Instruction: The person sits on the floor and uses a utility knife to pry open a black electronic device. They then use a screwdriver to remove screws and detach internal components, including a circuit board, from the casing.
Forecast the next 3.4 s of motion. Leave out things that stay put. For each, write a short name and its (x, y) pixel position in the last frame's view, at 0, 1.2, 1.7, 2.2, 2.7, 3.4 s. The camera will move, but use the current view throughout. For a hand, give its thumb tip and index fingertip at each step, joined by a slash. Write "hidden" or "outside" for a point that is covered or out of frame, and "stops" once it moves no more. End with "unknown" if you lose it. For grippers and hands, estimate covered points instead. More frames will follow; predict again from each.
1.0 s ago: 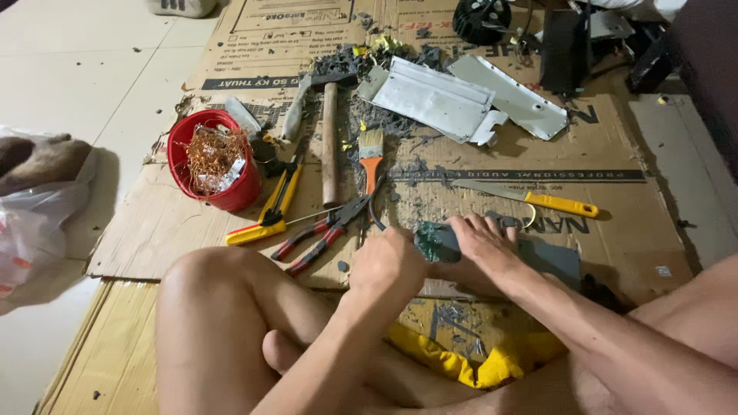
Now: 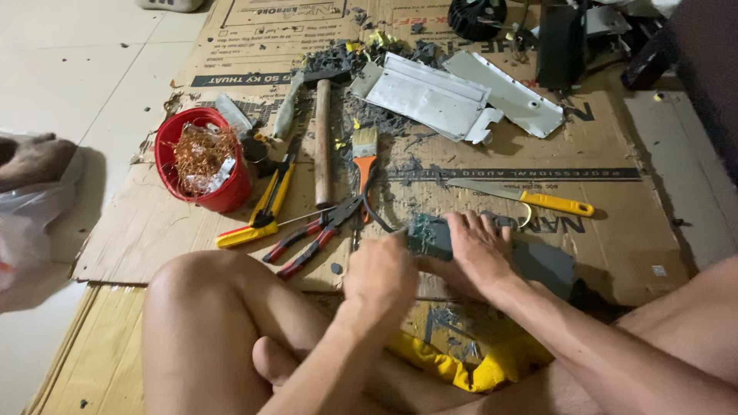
left hand: (404, 268)/(404, 274) (402, 267)/(404, 263) (391, 273)/(401, 252) (392, 269)/(400, 260) (405, 266)/(409, 263) (400, 269)/(398, 254)
right hand: (424, 246)/(445, 224) (407, 260)/(447, 220) (410, 260)/(447, 220) (452, 258)/(443, 220) (458, 246)/(448, 223) (460, 251)/(445, 220)

